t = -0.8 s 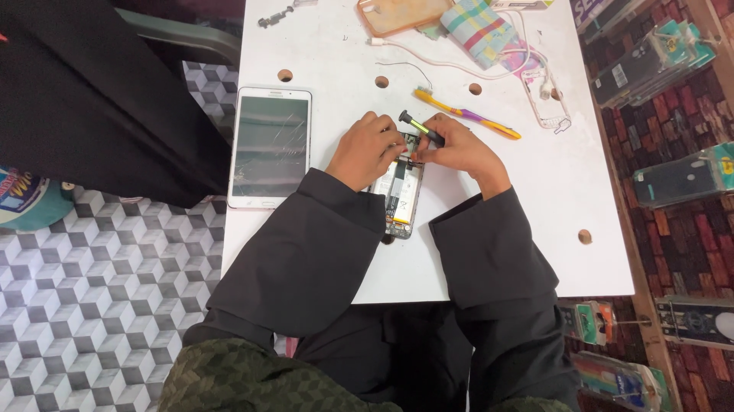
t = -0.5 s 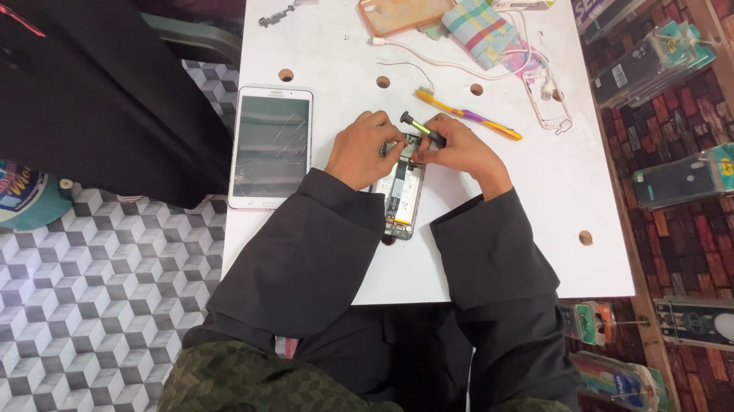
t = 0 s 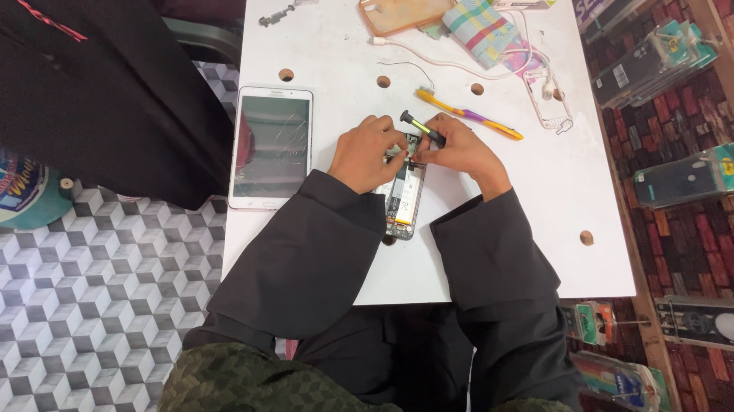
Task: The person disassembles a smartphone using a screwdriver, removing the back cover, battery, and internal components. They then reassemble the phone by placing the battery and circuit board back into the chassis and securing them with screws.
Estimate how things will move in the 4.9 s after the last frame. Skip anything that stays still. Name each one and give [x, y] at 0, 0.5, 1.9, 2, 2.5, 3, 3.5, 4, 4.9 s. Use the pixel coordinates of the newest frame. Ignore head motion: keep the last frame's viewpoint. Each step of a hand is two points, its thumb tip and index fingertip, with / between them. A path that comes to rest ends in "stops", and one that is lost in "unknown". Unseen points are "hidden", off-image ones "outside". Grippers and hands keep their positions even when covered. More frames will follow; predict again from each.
green and black screwdriver: [422, 127] [423, 126] [422, 128] [421, 128] [423, 130] [423, 130] [422, 130] [426, 125] [431, 169]
left hand: [401, 156]/[399, 153] [405, 166]/[405, 162] [400, 169]/[406, 167] [399, 170]/[404, 169] [401, 160]/[399, 156] [398, 155]/[397, 154] [399, 154]/[398, 152] [400, 170]/[403, 165] [401, 158]/[404, 155]
right hand: [419, 159]/[423, 146] [418, 158]/[423, 145] [419, 160]/[424, 145] [419, 160]/[426, 146] [419, 160]/[424, 144] [419, 159]/[427, 142] [418, 163]/[424, 145] [419, 157]/[425, 147] [434, 173]/[414, 154]

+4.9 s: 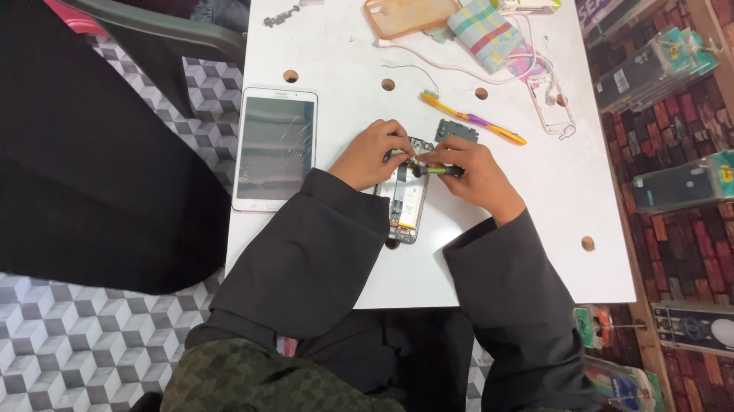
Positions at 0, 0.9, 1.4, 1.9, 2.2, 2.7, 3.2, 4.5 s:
green and black screwdriver: [437, 171] [437, 169] [439, 169] [434, 169] [429, 171] [436, 170] [456, 159] [437, 173]
phone circuit board: [417, 149] [417, 149] [417, 149] [417, 149] [417, 149] [420, 148] [418, 150] [403, 147]
right hand: [439, 175]/[420, 156] [441, 174]/[422, 160] [442, 170]/[426, 163] [434, 172]/[426, 160] [434, 175]/[423, 164] [444, 176]/[425, 164] [455, 168]/[433, 153] [442, 177]/[422, 145]

